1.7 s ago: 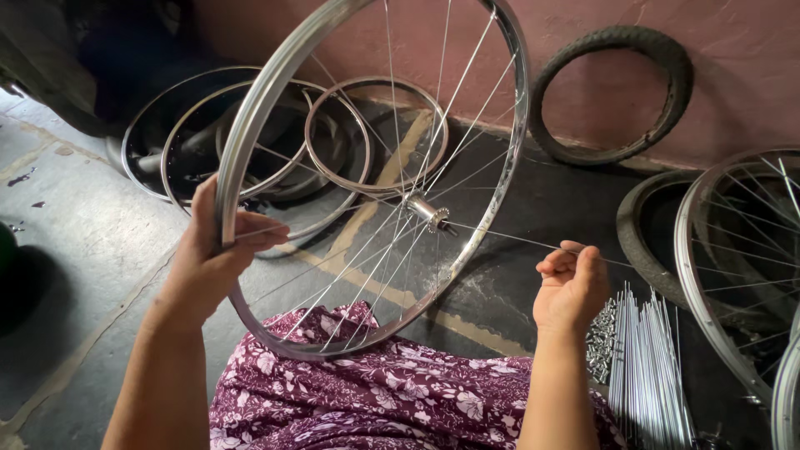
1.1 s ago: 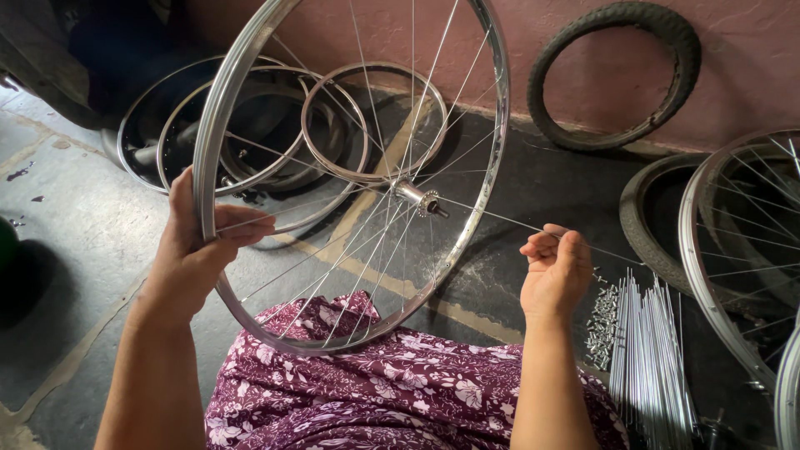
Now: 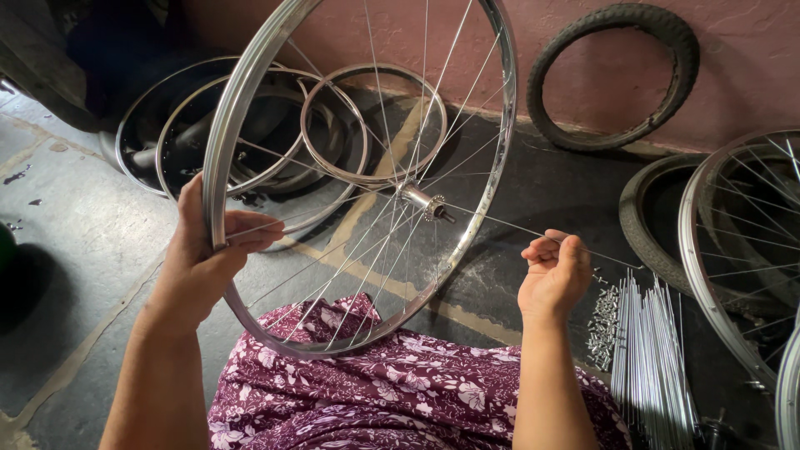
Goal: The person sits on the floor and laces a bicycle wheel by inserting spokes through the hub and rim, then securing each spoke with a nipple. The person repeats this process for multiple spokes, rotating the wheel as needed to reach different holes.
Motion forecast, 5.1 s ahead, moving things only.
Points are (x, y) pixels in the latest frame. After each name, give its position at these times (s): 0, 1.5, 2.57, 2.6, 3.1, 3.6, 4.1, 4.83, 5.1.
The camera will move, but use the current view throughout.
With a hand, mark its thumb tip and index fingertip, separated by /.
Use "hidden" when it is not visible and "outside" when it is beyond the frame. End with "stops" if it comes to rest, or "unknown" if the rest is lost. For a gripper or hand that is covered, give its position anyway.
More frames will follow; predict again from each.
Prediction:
partly laced silver bicycle wheel: (391, 185) (402, 198) (392, 208) (392, 208) (390, 206) (399, 202) (413, 202) (429, 202) (416, 206)
thin steel spoke: (540, 235) (451, 218) (359, 148) (359, 148) (387, 138) (358, 178) (360, 233) (390, 222) (387, 220)
left hand: (242, 247)/(213, 166) (367, 177)/(381, 186) (344, 77)/(319, 81) (354, 71)/(321, 79) (377, 67)/(385, 60) (306, 163)/(323, 161) (306, 291)/(320, 208) (344, 283)/(356, 235) (341, 285)/(353, 244)
right hand: (578, 239)/(554, 236) (467, 225)/(467, 214) (447, 240)/(451, 213) (445, 242)/(449, 214) (445, 240)/(450, 214) (448, 239)/(448, 216) (451, 230)/(447, 218) (467, 208)/(463, 206) (422, 200)/(416, 200)

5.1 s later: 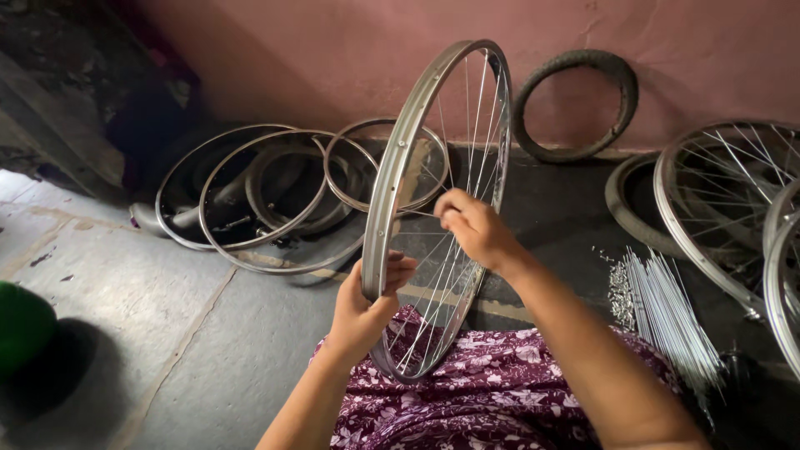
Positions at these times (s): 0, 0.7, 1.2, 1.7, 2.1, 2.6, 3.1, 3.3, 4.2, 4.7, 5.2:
partly laced silver bicycle wheel: (445, 215) (452, 196) (453, 204) (459, 206) (460, 207) (451, 212) (438, 207) (433, 206) (470, 214) (447, 211) (457, 213)
thin steel spoke: (419, 234) (429, 257) (441, 245) (441, 243) hidden hidden hidden hidden hidden hidden hidden
small silver spoke nipple: hidden hidden hidden hidden hidden hidden hidden hidden hidden (487, 395) (505, 403)
left hand: (391, 293)/(395, 256) (403, 308)/(407, 269) (413, 316)/(415, 256) (419, 317)/(417, 259) (421, 319)/(432, 274) (406, 338)/(394, 322) (354, 327)/(345, 308) (337, 319)/(336, 293) (502, 307)/(499, 277) (482, 282)/(503, 268) (519, 289)/(521, 284)
right hand: (447, 212)/(441, 213) (410, 271)/(433, 250) (435, 275)/(427, 263) (434, 275)/(429, 261) (460, 264)/(452, 244) (620, 291)/(616, 284) (604, 291)/(605, 297) (607, 299)/(607, 298) (463, 408)/(464, 397) (494, 393)/(492, 389) (509, 409)/(511, 400)

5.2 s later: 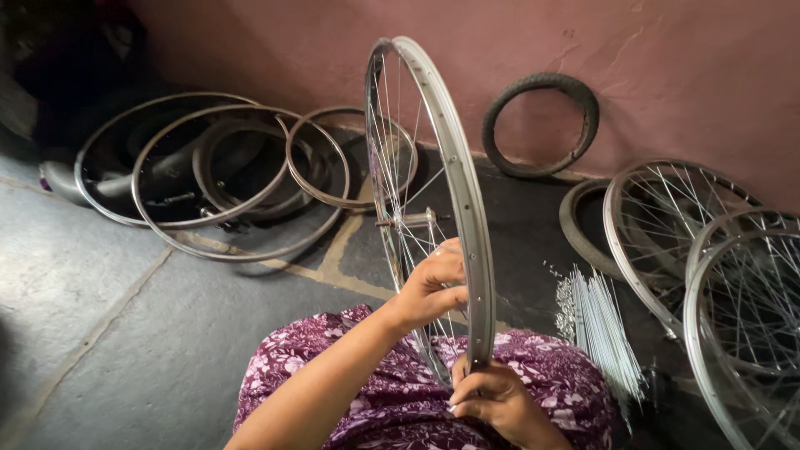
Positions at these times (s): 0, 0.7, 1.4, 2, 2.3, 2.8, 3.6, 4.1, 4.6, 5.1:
small silver spoke nipple: (450, 408) (500, 309) (485, 298) (482, 287) (478, 298) hidden hidden hidden hidden hidden
left hand: (476, 299)/(478, 294) (483, 296)/(487, 292) (481, 296)/(487, 290) (476, 295)/(483, 290) (469, 299)/(475, 292) (485, 353)/(498, 285) (483, 354)/(486, 274) (480, 354)/(488, 280) (472, 356)/(486, 284) (472, 361)/(486, 288)
right hand: (453, 413)/(456, 405) (504, 318)/(509, 306) (489, 304)/(489, 296) (489, 314)/(482, 292) (475, 311)/(478, 296) (480, 314)/(480, 302) (491, 319)/(482, 306) (487, 318)/(479, 310) (474, 311)/(475, 309) (469, 329)/(475, 315)

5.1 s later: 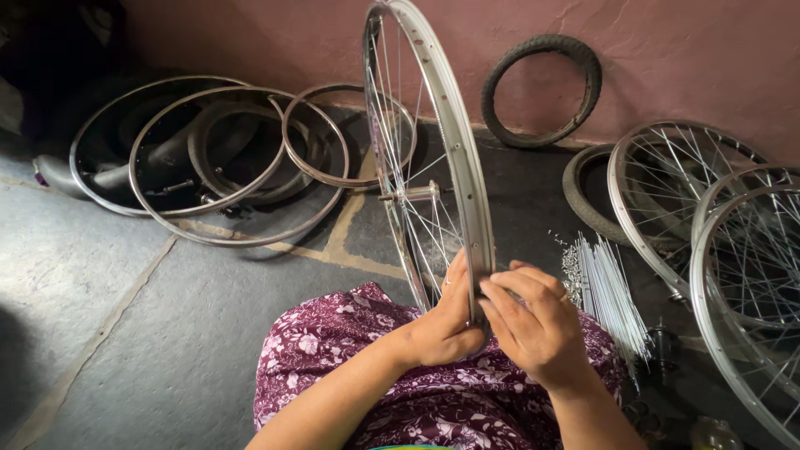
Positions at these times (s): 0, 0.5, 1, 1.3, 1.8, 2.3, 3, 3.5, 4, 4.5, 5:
partly laced silver bicycle wheel: (422, 189) (424, 190) (391, 180) (377, 186) (379, 193) (380, 192) (396, 183) (371, 179) (355, 177) stops
thin steel spoke: hidden hidden hidden hidden hidden hidden (612, 218) (508, 211) (485, 215) stops
left hand: (482, 330)/(493, 259) (479, 333)/(491, 261) (381, 313)/(392, 255) (358, 295)/(344, 281) (328, 357)/(319, 342) (319, 356)/(313, 348) (304, 307)/(300, 248) (260, 297)/(259, 246) (243, 300)/(240, 246) (255, 304)/(252, 250) (254, 305)/(252, 249)
right hand: (479, 299)/(484, 284) (490, 303)/(483, 293) (453, 297)/(461, 284) (464, 286)/(463, 285) (584, 325)/(600, 328) (589, 332)/(602, 336) (679, 238)/(682, 235) (590, 229)/(587, 231) (560, 225)/(559, 226) stops

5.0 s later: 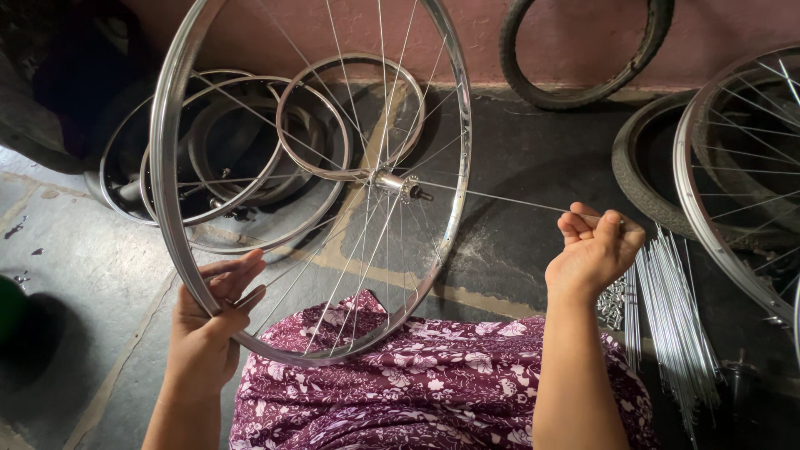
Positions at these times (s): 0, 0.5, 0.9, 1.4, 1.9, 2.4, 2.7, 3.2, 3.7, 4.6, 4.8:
partly laced silver bicycle wheel: (351, 172) (355, 173) (369, 173) (407, 187) (392, 196) (384, 200) (386, 200) (384, 200) (392, 193) (417, 184) (416, 185)
thin steel spoke: (519, 201) (519, 202) (441, 192) (395, 172) (369, 182) (347, 164) (344, 132) (381, 123) (354, 169) (359, 219) (361, 222)
left hand: (242, 321)/(233, 265) (247, 319)/(238, 266) (272, 331)/(264, 277) (347, 366)/(334, 316) (336, 183)/(348, 172) (296, 130)/(294, 123) (358, 62)/(313, 84) (362, 58)/(371, 53) (314, 146)/(332, 141) (288, 306)/(290, 222) (298, 313)/(306, 230)
right hand: (616, 211)/(612, 213) (610, 211)/(608, 213) (533, 227)/(531, 229) (463, 207)/(470, 183) (461, 219)/(468, 191) (450, 224)/(453, 198) (447, 228)/(444, 199) (445, 229)/(443, 199) (449, 226)/(442, 201) (467, 214)/(464, 213) (468, 215)/(467, 213)

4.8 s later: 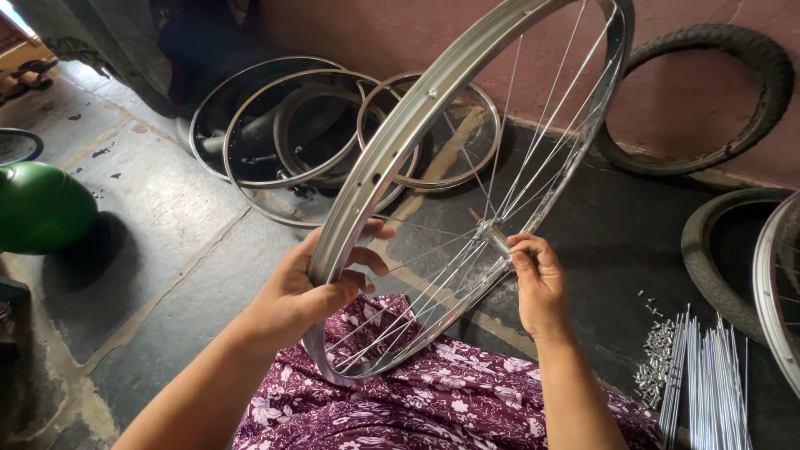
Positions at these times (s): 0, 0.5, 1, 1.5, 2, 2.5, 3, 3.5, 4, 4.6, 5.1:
partly laced silver bicycle wheel: (479, 210) (480, 211) (482, 215) (434, 202) (440, 209) (444, 208) (466, 208) (515, 213) (521, 215) (509, 219) (506, 218)
thin steel spoke: (425, 230) (404, 261) (388, 254) (372, 247) (392, 256) (399, 254) hidden hidden hidden hidden hidden
left hand: (345, 298)/(371, 224) (342, 304)/(378, 252) (345, 321)/(380, 273) (306, 279)/(329, 219) (309, 317)/(341, 258) (316, 314)/(349, 258) (386, 300)/(428, 260) (521, 323)/(531, 289) (516, 320)/(540, 324) (518, 319)/(531, 315) (523, 309)/(534, 309)
right hand: (515, 253)/(514, 251) (515, 251)/(513, 250) (529, 249)/(529, 240) (652, 342)/(652, 330) (621, 298)/(628, 276) (653, 307)/(658, 313) (652, 286)/(655, 286) (466, 424)/(463, 413) (444, 426)/(438, 419) outside/(459, 445) (575, 398)/(578, 377)

